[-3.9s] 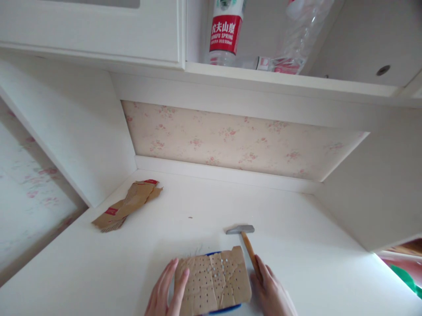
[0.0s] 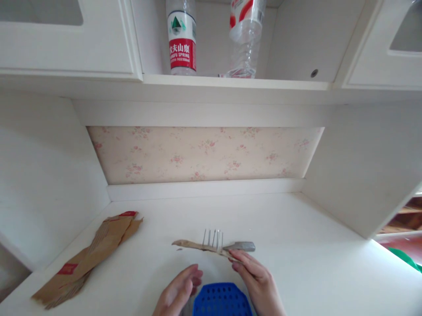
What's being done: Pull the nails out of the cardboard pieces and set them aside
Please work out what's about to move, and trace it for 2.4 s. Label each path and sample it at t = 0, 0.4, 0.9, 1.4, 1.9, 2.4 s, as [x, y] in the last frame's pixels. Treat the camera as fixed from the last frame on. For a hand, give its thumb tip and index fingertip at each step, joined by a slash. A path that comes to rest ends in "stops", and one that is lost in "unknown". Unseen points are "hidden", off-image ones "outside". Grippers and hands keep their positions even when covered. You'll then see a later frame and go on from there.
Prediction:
perforated brown cardboard piece: [204, 248] [208, 246] [205, 239] [200, 238] [201, 235] [202, 233]
left hand: [187, 274]/[196, 265] [202, 249]/[204, 247] [201, 248]/[198, 243] [202, 249]/[194, 241] [204, 250]/[198, 241] [205, 251]/[201, 242]
right hand: [235, 263]/[228, 256] [229, 269]/[219, 260] [225, 258]/[216, 258] [215, 255]/[213, 248] [208, 256]/[203, 262] [207, 255]/[202, 253]

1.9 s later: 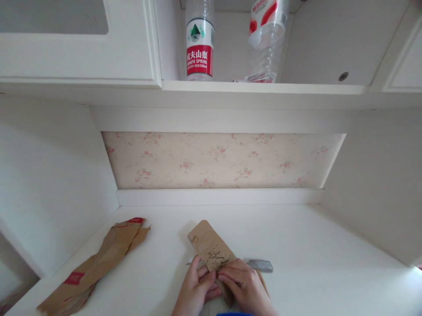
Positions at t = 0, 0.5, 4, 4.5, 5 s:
perforated brown cardboard piece: [212, 249] [213, 248] [204, 255] [208, 258] [198, 252]
left hand: [217, 268]/[208, 256] [218, 271]/[212, 257] [202, 267]/[196, 254] [203, 267]/[201, 259] [194, 263]/[190, 257]
right hand: [220, 276]/[215, 282] [220, 275]/[214, 272] [225, 266]/[223, 283] [232, 271]/[221, 276] [225, 283]/[219, 272]

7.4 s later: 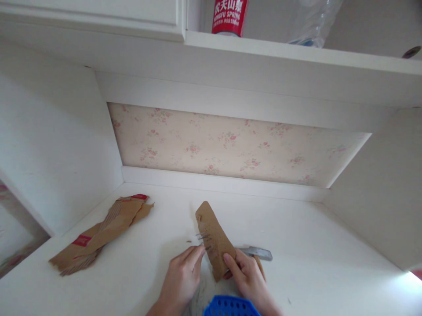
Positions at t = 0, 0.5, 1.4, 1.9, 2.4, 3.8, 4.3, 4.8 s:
perforated brown cardboard piece: [215, 239] [216, 241] [218, 233] [209, 239] [221, 251] [220, 250] [210, 240] [212, 242]
left hand: [203, 254]/[212, 250] [203, 253]/[212, 257] [204, 242]/[205, 248] [202, 241]/[205, 244] [211, 250]/[216, 252] [212, 251]/[216, 249] [204, 245]/[204, 243] [203, 246]/[204, 241]
right hand: [225, 252]/[225, 269] [225, 255]/[225, 273] [232, 246]/[227, 246] [238, 245]/[221, 250] [218, 268]/[213, 259] [225, 272]/[215, 274] [225, 259]/[216, 264] [226, 264]/[216, 267]

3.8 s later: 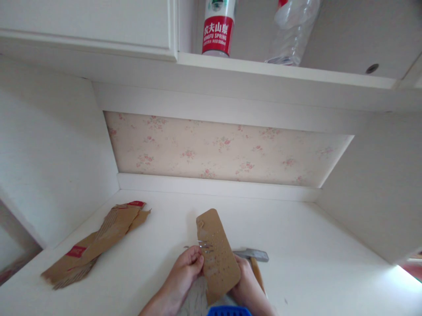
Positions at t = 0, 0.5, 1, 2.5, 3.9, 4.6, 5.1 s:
perforated brown cardboard piece: [217, 253] [207, 243] [209, 246] [213, 257] [215, 245] [215, 248] [216, 250]
left hand: [209, 255]/[213, 253] [200, 249]/[201, 247] [200, 250]/[201, 245] [201, 249]/[204, 249] [203, 262]/[208, 257] [193, 267]/[205, 258] [192, 269]/[208, 258]
right hand: [222, 275]/[212, 278] [222, 262]/[214, 268] [223, 268]/[214, 271] [225, 253]/[220, 269] [220, 262]/[220, 274] [216, 267]/[218, 280] [216, 272]/[216, 289]

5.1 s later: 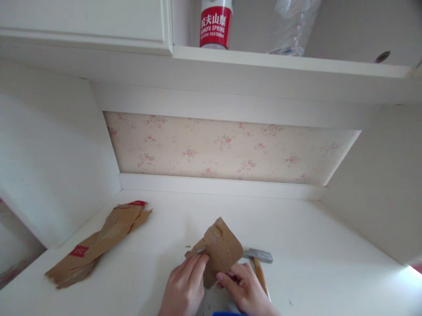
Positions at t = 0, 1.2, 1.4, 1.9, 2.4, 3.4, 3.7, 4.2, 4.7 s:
perforated brown cardboard piece: [218, 250] [218, 249] [224, 261] [227, 264] [221, 262] [200, 234] [204, 238] [210, 245] [222, 262]
left hand: [194, 269]/[209, 258] [201, 252]/[207, 250] [205, 258]/[210, 260] [208, 260]/[214, 256] [204, 256]/[210, 252] [187, 241]/[187, 235] [189, 243]/[192, 238] [193, 245]/[198, 240] [205, 255]/[209, 252]
right hand: [218, 273]/[218, 290] [227, 257]/[219, 251] [218, 269]/[214, 261] [223, 269]/[218, 260] [225, 266]/[217, 258] [228, 256]/[221, 259] [227, 260]/[221, 266] [228, 261]/[219, 263] [229, 268]/[228, 279]

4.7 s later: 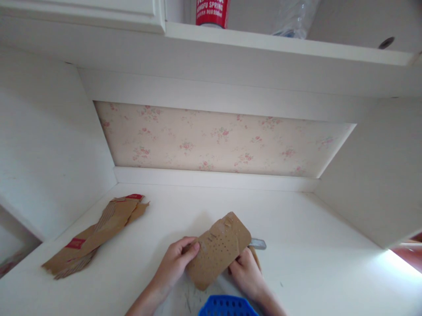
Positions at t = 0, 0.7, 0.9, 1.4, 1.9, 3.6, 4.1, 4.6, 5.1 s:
perforated brown cardboard piece: [218, 250] [218, 239] [219, 240] [219, 241] [219, 242] [221, 261] [228, 252] [227, 253] [224, 252]
left hand: [201, 244]/[206, 241] [201, 247]/[198, 233] [203, 250]/[202, 237] [201, 247]/[205, 240] [203, 246]/[207, 241] [200, 256]/[214, 249] [210, 256]/[212, 237] [193, 261]/[213, 242] [196, 263]/[211, 246]
right hand: [225, 256]/[223, 265] [222, 244]/[219, 260] [219, 249]/[216, 266] [217, 255]/[215, 274] [219, 256]/[215, 264] unknown

